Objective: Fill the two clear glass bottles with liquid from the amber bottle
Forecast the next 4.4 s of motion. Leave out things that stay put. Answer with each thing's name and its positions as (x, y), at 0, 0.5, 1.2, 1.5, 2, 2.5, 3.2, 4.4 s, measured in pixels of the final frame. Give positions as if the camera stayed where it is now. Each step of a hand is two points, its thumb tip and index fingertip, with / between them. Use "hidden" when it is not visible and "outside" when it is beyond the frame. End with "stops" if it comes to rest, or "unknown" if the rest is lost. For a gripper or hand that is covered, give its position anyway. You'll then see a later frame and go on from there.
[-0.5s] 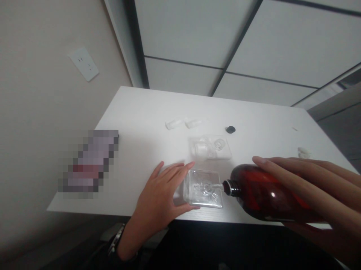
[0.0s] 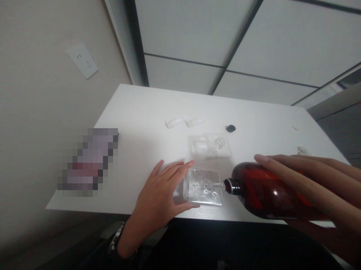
amber bottle: hidden (267, 193) (291, 177) (294, 182) (293, 177) (327, 198) (307, 208) (300, 204)
clear square glass bottle: (204, 187) (203, 186) (178, 166) (176, 160) (178, 162) stops
clear square glass bottle: (212, 146) (212, 146) (212, 146) (212, 146) (212, 147) (237, 190) (230, 189) (230, 188)
left hand: (195, 208)/(193, 165) (195, 205)/(193, 165) (178, 179)/(174, 152) (176, 173)/(168, 135) (213, 147)/(210, 131) (233, 200)/(229, 170) (219, 203)/(218, 166) (218, 205)/(220, 169)

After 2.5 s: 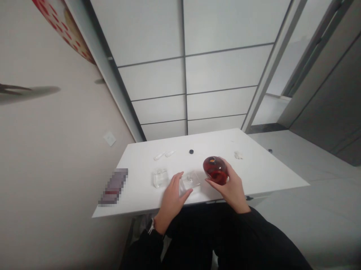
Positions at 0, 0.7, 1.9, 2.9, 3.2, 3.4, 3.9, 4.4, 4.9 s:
amber bottle: (216, 170) (212, 178) (207, 176) (207, 176) (206, 176) stops
left hand: (189, 188)/(184, 173) (188, 196)/(183, 174) (190, 200)/(185, 176) stops
right hand: (206, 177)/(218, 158) (217, 183)/(208, 165) (217, 179)/(200, 164) (216, 177)/(201, 165) (215, 175)/(201, 165) (215, 175)/(200, 165) (215, 173)/(200, 165) stops

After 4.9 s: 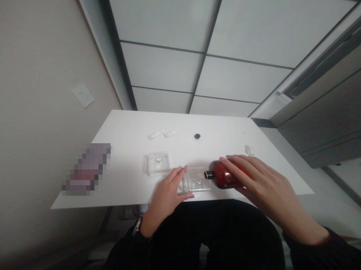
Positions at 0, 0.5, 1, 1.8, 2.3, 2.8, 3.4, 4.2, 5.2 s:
amber bottle: (227, 174) (228, 173) (230, 173) (233, 172) (234, 171) (234, 171) stops
right hand: (239, 173)/(222, 159) (238, 173)/(224, 159) (240, 172)/(224, 158) (244, 170)/(228, 157) (245, 170)/(227, 157) (246, 170)/(227, 156) (248, 169)/(228, 155) stops

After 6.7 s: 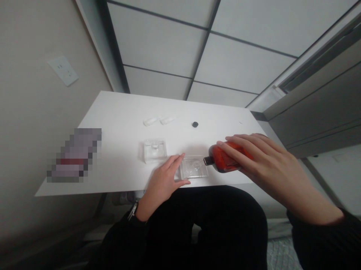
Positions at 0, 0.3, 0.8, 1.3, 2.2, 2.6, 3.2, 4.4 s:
amber bottle: (230, 157) (229, 157) (228, 156) (226, 156) (224, 159) (226, 161) (231, 163) (233, 166)
clear square glass bottle: (155, 151) (155, 151) (155, 151) (155, 151) (155, 151) (155, 151) (157, 153) (179, 164)
clear square glass bottle: (195, 167) (195, 168) (195, 168) (195, 168) (194, 168) (176, 144) stops
left hand: (187, 181)/(186, 155) (187, 180)/(186, 155) (187, 181)/(186, 155) (188, 180)/(187, 155) (188, 183)/(185, 154) (187, 180)/(184, 156) (153, 164)/(148, 141) (185, 179)/(189, 145)
right hand: (240, 154)/(221, 143) (242, 154)/(220, 143) (242, 155)/(217, 144) (240, 155)/(213, 145) (234, 157)/(213, 144) (220, 169)/(228, 144) (217, 173)/(238, 147) (222, 174)/(235, 149)

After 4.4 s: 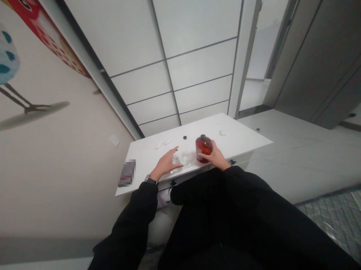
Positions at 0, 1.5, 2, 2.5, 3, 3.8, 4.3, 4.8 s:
amber bottle: (204, 149) (187, 142) stops
clear square glass bottle: (178, 160) (165, 153) stops
white spray pump: (167, 143) (167, 143) (167, 143) (167, 143) (167, 143) (167, 137) (168, 143) (174, 146)
left hand: (183, 166)/(179, 147) (157, 144)/(155, 141) (152, 142)/(151, 142) (150, 144)/(154, 144) (162, 139)/(164, 132) (167, 137)/(168, 134) (165, 141)/(169, 141) (174, 143)/(179, 132)
right hand: (197, 154)/(203, 140) (196, 128)/(193, 128) (196, 127)/(194, 130) (195, 129)/(191, 133) (196, 128)/(192, 132) (200, 127)/(196, 133) stops

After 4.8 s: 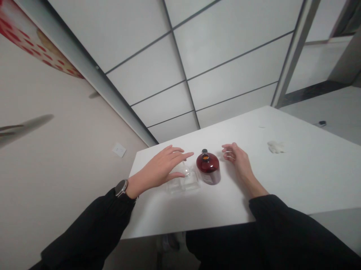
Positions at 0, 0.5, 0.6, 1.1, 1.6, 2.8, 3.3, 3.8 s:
black bottle cap: (204, 151) (204, 151) (204, 151) (211, 145) (206, 156) (208, 160) (205, 158) (205, 158)
left hand: (186, 177)/(193, 157) (170, 178)/(171, 163) (169, 182)/(160, 162) (182, 194)/(166, 167) (180, 198)/(168, 165) (182, 192)/(170, 166) (180, 187)/(169, 165) (180, 188)/(168, 166)
right hand: (232, 142)/(222, 148) (221, 147)/(218, 150) (212, 150)/(213, 149) (205, 147)/(208, 146) (201, 160)/(200, 154) (201, 159)/(202, 155) (205, 154)/(197, 157) (205, 154)/(197, 156)

